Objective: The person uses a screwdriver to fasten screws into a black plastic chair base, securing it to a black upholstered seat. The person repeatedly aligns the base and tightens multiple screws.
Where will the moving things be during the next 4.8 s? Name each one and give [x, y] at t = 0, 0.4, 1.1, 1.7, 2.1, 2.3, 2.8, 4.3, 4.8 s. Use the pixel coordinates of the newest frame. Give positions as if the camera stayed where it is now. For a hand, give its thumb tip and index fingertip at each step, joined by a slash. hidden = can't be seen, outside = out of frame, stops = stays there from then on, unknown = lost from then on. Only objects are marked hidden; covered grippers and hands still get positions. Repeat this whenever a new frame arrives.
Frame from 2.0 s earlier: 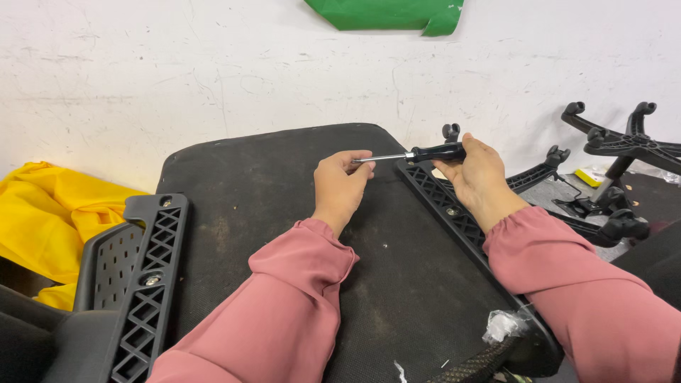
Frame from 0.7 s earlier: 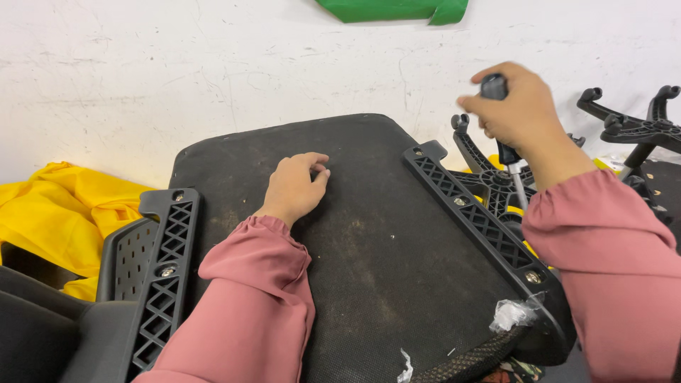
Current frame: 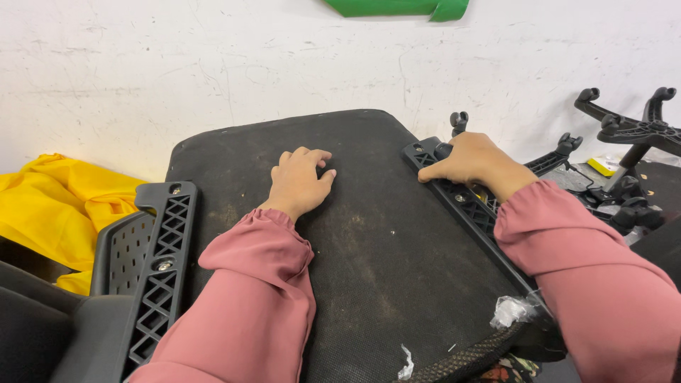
black-handled screwdriver: [444, 153] [444, 150] [462, 165] [466, 169] [469, 164] [470, 165] [497, 193] [511, 114] [518, 119]
left hand: [331, 175]/[328, 158] [330, 175]/[329, 159] [277, 154]/[259, 151] [170, 208]/[148, 237] [206, 230]/[199, 251] [197, 225]/[192, 248] [185, 338]/[157, 287] [491, 207]/[462, 181] [483, 204]/[457, 187]
right hand: [422, 180]/[455, 173] [422, 178]/[451, 175] [423, 188]/[459, 172] [431, 189]/[469, 174] [433, 189]/[463, 171] [432, 190]/[459, 176] [454, 213]/[489, 199] [546, 65]/[550, 9] [543, 80]/[551, 30]

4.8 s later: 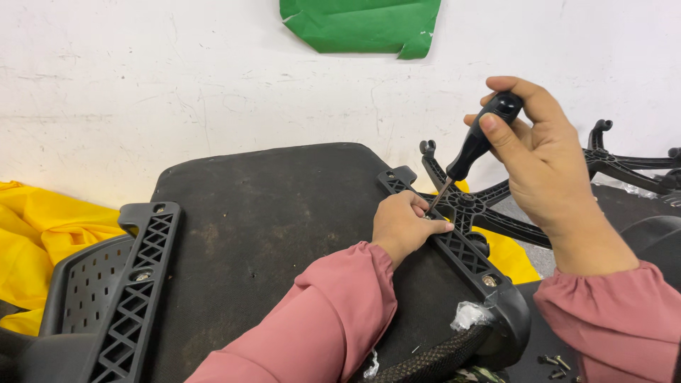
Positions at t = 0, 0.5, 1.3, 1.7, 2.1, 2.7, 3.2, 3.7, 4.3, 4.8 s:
black-handled screwdriver: [469, 154] [465, 155] [461, 157] [456, 153] [438, 149] [443, 141] [439, 143] [443, 144] [444, 147] [451, 146]
left hand: [448, 228]/[425, 212] [451, 228]/[427, 213] [449, 226]/[431, 218] [436, 216]/[428, 214] [431, 212]/[426, 212] [412, 204]/[435, 194] [419, 205]/[437, 187] [408, 215]/[432, 191] stops
right hand: [486, 124]/[490, 84] [476, 129]/[477, 91] [472, 132]/[472, 96] [461, 126]/[463, 90] [442, 115]/[430, 87] [446, 112]/[438, 71] [423, 114]/[433, 80] [441, 102]/[436, 85] [445, 102]/[437, 86] [450, 100]/[460, 76]

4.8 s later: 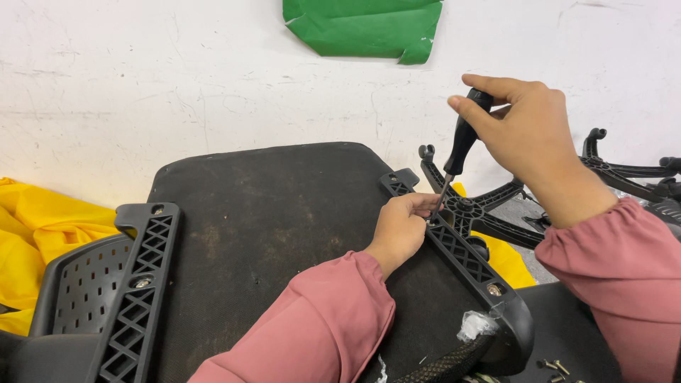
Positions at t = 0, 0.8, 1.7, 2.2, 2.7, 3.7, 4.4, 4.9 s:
black-handled screwdriver: [460, 151] [450, 154] [445, 155] [444, 153] [450, 153] [455, 154] [454, 152] [459, 152]
right hand: [460, 105]/[471, 81] [442, 117]/[451, 94] [448, 109]/[444, 94] [444, 105]/[451, 80] [456, 105]/[445, 89] [444, 122]/[461, 84] [453, 104]/[448, 84] [472, 119]/[453, 86]

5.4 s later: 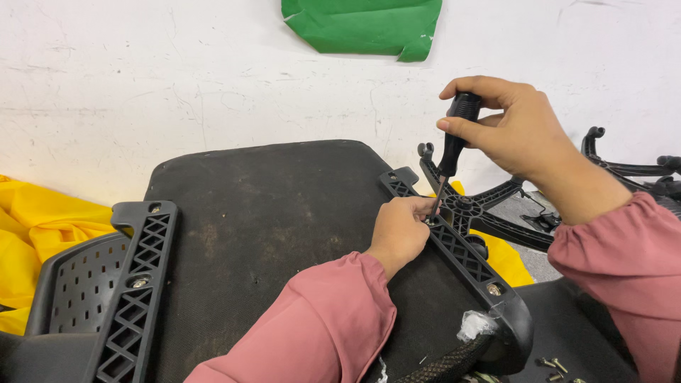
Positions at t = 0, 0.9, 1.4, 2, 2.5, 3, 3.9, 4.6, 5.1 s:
left hand: [419, 223]/[439, 199] [438, 209]/[440, 211] [436, 207]/[441, 208] [434, 209]/[441, 209] [433, 208]/[440, 210] [432, 207]/[440, 210] [435, 207]/[442, 208] [434, 207]/[442, 210] [435, 210]/[442, 214]
right hand: [444, 124]/[443, 96] [432, 130]/[432, 104] [432, 121]/[432, 89] [446, 128]/[430, 99] [441, 126]/[431, 97] [455, 123]/[438, 77] [449, 137]/[438, 94] [464, 85]/[456, 87] [450, 69]/[473, 104]

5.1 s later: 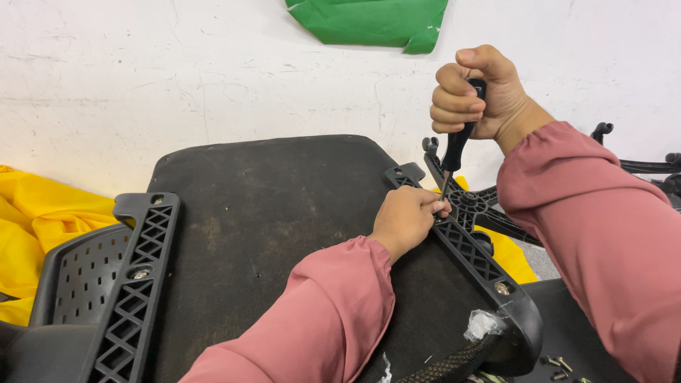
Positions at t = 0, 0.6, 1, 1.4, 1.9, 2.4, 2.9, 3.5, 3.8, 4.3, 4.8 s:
black-handled screwdriver: [455, 148] [455, 147] [450, 152] [452, 157] [464, 146] [471, 143] [471, 143] [486, 116] [471, 124] [446, 155] [368, 203]
left hand: [439, 202]/[446, 207] [437, 200]/[446, 204] [438, 202]/[444, 207] [441, 202]/[447, 207] [464, 178]/[445, 167] [471, 159]/[446, 171] [468, 158]/[458, 161] [443, 180]/[421, 151] [402, 145]/[402, 141] [381, 134]/[381, 136] [291, 147]/[303, 142]
right hand: [457, 56]/[480, 92] [439, 50]/[459, 85] [444, 51]/[446, 85] [459, 63]/[481, 101] [442, 73]/[471, 95] [445, 69]/[469, 97] [450, 62]/[466, 93] [529, 7]/[519, 42] [546, 94]/[535, 102] [500, 160]/[482, 159] [400, 160]/[403, 153]

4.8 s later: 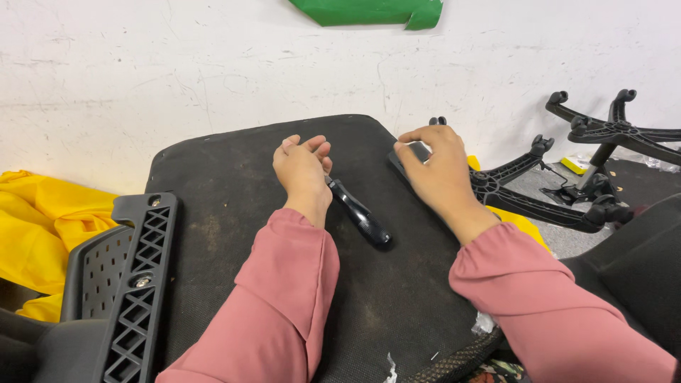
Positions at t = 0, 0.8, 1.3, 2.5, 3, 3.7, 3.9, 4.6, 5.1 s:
black-handled screwdriver: [343, 197] [343, 197] [343, 197] [343, 197] [343, 197] [376, 213] [378, 214] [378, 180] [371, 138]
left hand: [286, 142]/[298, 135] [430, 151]/[423, 161] [459, 165]/[463, 142] [348, 184]/[325, 175] [363, 176]/[358, 170] [369, 200]/[352, 200] [363, 231]/[356, 211] [358, 186]/[353, 200] [361, 153]/[364, 164]
right hand: [399, 148]/[403, 140] [394, 132]/[429, 126] [449, 122]/[425, 118] [442, 139]/[425, 165] [436, 166]/[418, 166] [422, 165]/[447, 179] [418, 165]/[436, 183] [431, 187]/[454, 187] [434, 180]/[467, 190]

